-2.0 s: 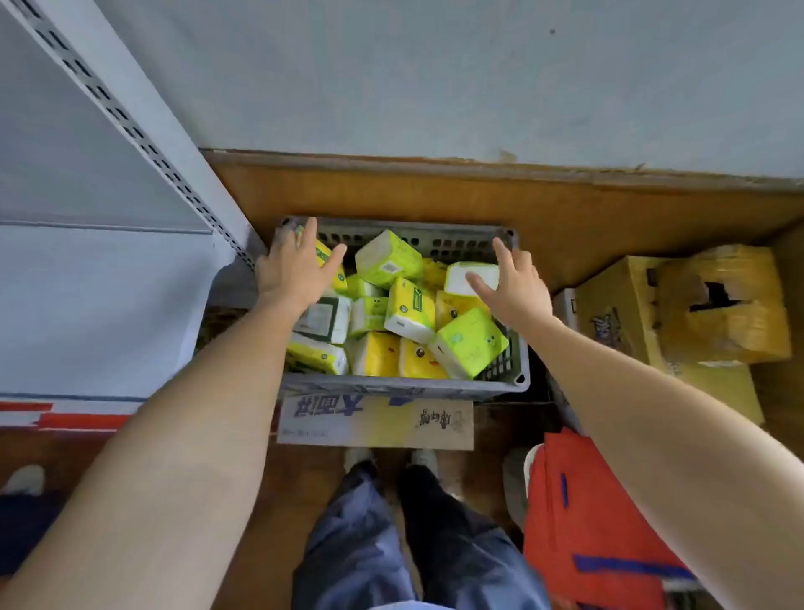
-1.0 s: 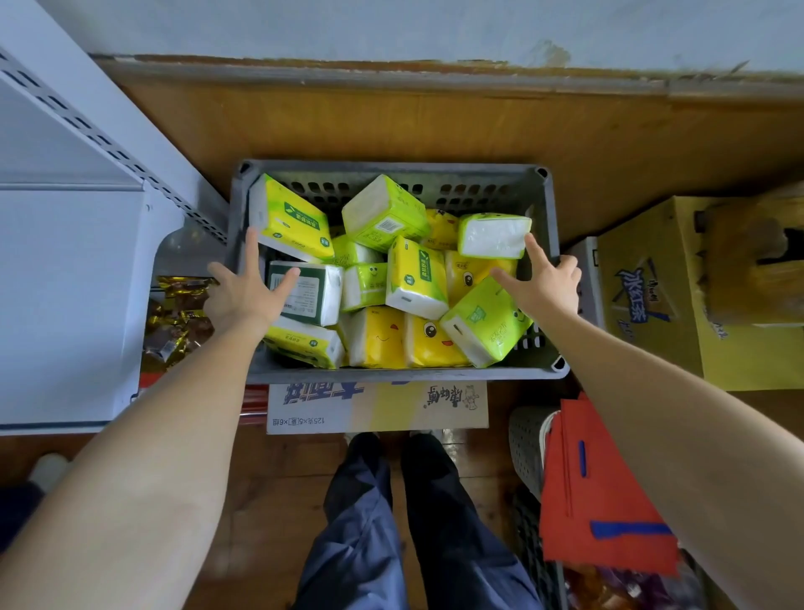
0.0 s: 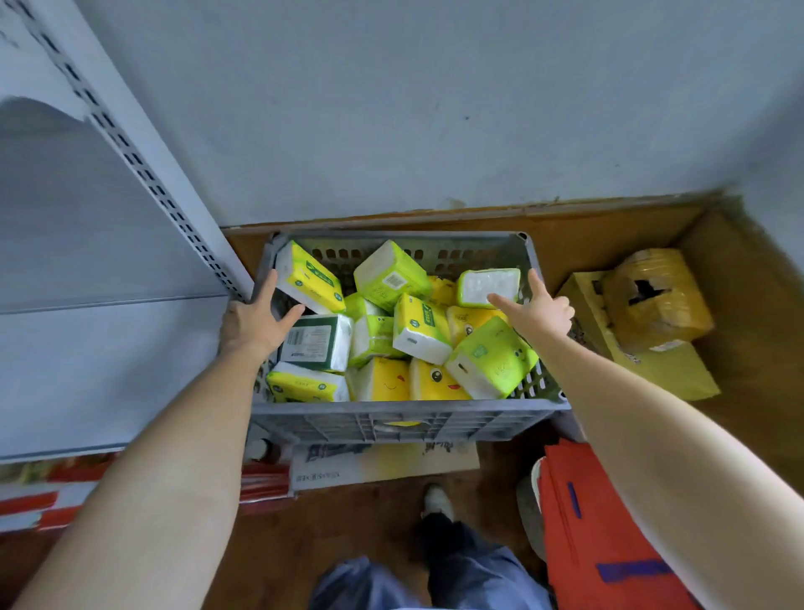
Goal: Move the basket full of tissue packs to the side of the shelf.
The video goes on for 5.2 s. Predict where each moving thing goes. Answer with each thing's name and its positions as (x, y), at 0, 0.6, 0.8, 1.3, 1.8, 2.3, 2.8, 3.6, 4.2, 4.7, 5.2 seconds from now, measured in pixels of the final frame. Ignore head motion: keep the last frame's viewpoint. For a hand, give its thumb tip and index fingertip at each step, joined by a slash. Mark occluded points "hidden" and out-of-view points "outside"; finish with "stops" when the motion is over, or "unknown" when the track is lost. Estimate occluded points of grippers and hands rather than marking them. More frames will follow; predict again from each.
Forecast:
gray plastic basket: (404, 333) (406, 553) outside outside outside hidden hidden hidden outside outside outside
left hand: (301, 304)/(267, 269) (288, 406)/(265, 337) (349, 477)/(336, 397) outside outside unknown
right hand: (490, 291)/(536, 269) (586, 529)/(678, 507) outside unknown

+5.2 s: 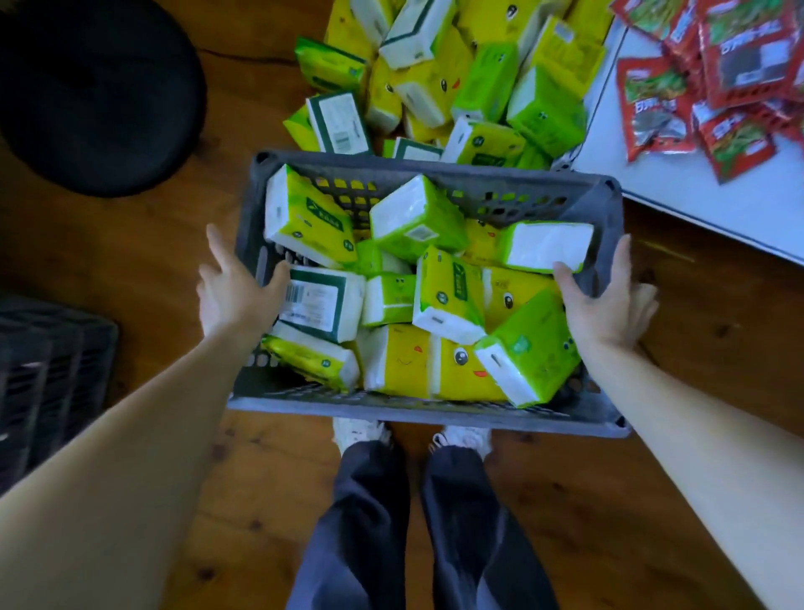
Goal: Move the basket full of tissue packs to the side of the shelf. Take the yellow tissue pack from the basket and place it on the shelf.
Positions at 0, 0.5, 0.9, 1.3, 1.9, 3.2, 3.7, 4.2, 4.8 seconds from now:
gray plastic basket: (430, 296) (425, 318) (426, 312) (412, 238) (408, 244) stops
yellow tissue pack: (467, 370) (467, 370) (467, 370) (467, 370) (467, 370) (386, 294) (320, 275) hidden hidden
left hand: (284, 260)/(206, 221) (284, 282)/(208, 258) (294, 274)/(230, 244) (288, 208)/(224, 170) (408, 289)/(393, 238) (371, 292)/(346, 256) (302, 245)/(306, 259) (414, 75)/(330, 77) unknown
right hand: (559, 261)/(630, 234) (541, 303)/(616, 277) (536, 306)/(598, 259) (513, 256)/(583, 207) (464, 286)/(509, 228) (459, 324)/(455, 285) (337, 321)/(377, 241) (475, 226)/(546, 100) outside

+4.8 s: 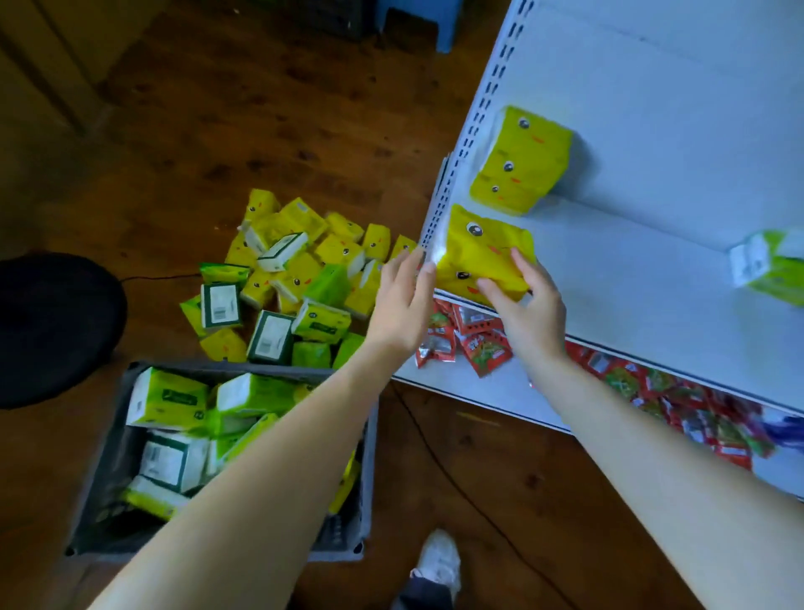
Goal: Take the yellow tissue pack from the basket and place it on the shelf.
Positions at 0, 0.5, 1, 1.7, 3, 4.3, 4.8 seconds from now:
yellow tissue pack: (485, 257) (494, 232) (493, 224) (495, 224) hidden (494, 216) (494, 216)
green tissue pack with white side: (340, 416) (340, 416) (340, 416) (340, 416) (340, 416) (239, 443) (203, 492)
left hand: (428, 264)/(420, 247) (455, 277)/(447, 247) (453, 285)/(452, 248) (487, 250)/(489, 206) (245, 414)/(238, 404) (225, 439)/(205, 401) (181, 445)/(165, 397)
right hand: (479, 279)/(509, 247) (488, 248)/(518, 223) (484, 245)/(517, 215) (523, 238)/(527, 213) (265, 438)/(252, 411) (316, 443)/(299, 405) (324, 438)/(318, 406)

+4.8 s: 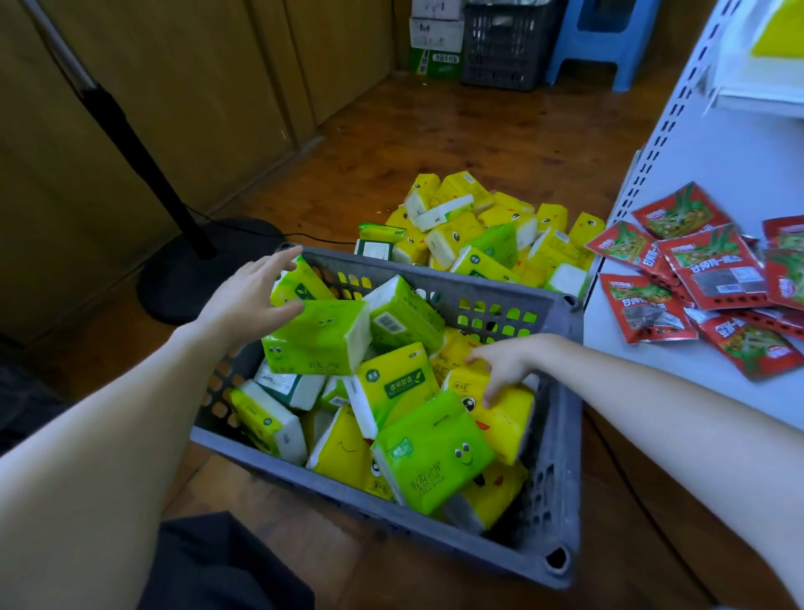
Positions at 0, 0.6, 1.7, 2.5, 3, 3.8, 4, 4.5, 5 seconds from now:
yellow tissue pack: (492, 409) (466, 290) (546, 88) outside outside outside stops
green tissue pack with white side: (317, 337) (336, 323) stops
left hand: (304, 301)/(302, 248) (464, 273)/(447, 220) (501, 113)/(454, 57) outside/(774, 79) outside/(778, 78) (468, 240)/(469, 218) (402, 277)/(403, 262) (407, 298)/(410, 285) (405, 301)/(402, 295)
right hand: (475, 393)/(467, 359) (466, 275)/(452, 246) (554, 108)/(595, 51) outside outside (471, 232)/(492, 178) (436, 300)/(436, 255) (449, 369)/(449, 320) (459, 374)/(463, 320)

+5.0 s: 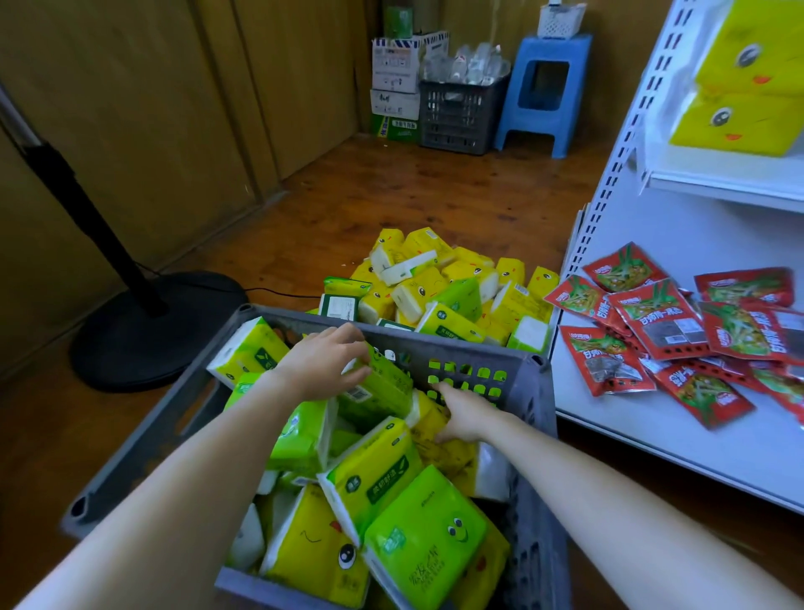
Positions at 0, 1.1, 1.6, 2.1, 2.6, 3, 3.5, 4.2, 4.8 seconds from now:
yellow tissue pack: (436, 428) (434, 314) (429, 297) (427, 308) (428, 314) (429, 308) (580, 112) (749, 133) (757, 133)
left hand: (374, 366)/(371, 357) (430, 323)/(408, 264) (412, 311)/(398, 258) (424, 310)/(391, 267) (408, 304)/(410, 274) (390, 287)/(408, 274) (518, 141)/(515, 89) (701, 165)/(685, 77) (430, 293)/(428, 258)
right hand: (432, 438)/(433, 379) (434, 299)/(435, 294) (453, 296)/(465, 257) (442, 308)/(456, 267) (444, 312)/(452, 274) (444, 303)/(449, 275) (622, 118)/(641, 78) (773, 151)/outside (462, 332)/(451, 314)

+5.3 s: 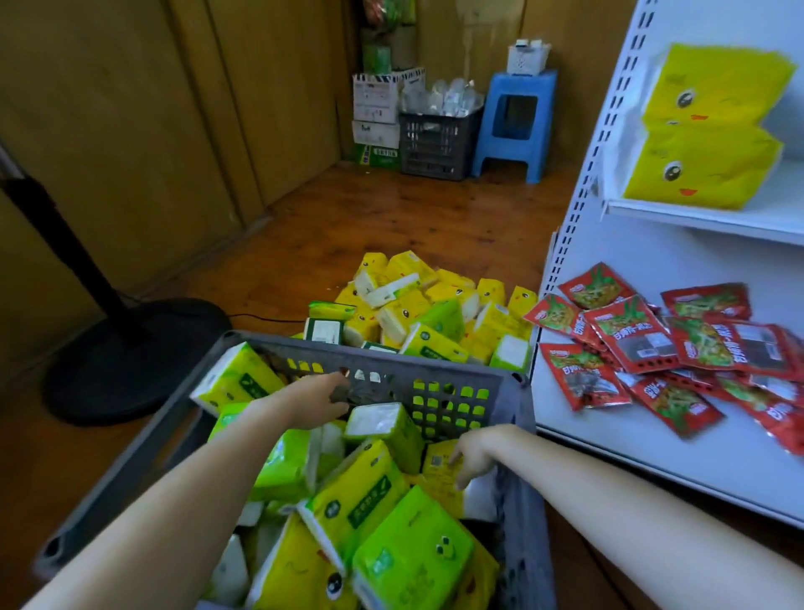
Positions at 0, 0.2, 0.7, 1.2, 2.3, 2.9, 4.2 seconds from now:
yellow tissue pack: (459, 480) (460, 481) (464, 451) (403, 351) (420, 315) (422, 319) (745, 85)
left hand: (349, 402)/(349, 383) (363, 400)/(360, 380) (393, 402)/(382, 358) (361, 311)/(383, 337) (408, 317)/(393, 265) (401, 318)/(406, 300) (681, 134)/(658, 26)
right hand: (452, 486)/(451, 456) (454, 479)/(462, 454) (456, 434)/(444, 413) (437, 342)/(408, 315) (435, 324)/(439, 280) (434, 337)/(436, 298) (776, 80)/outside

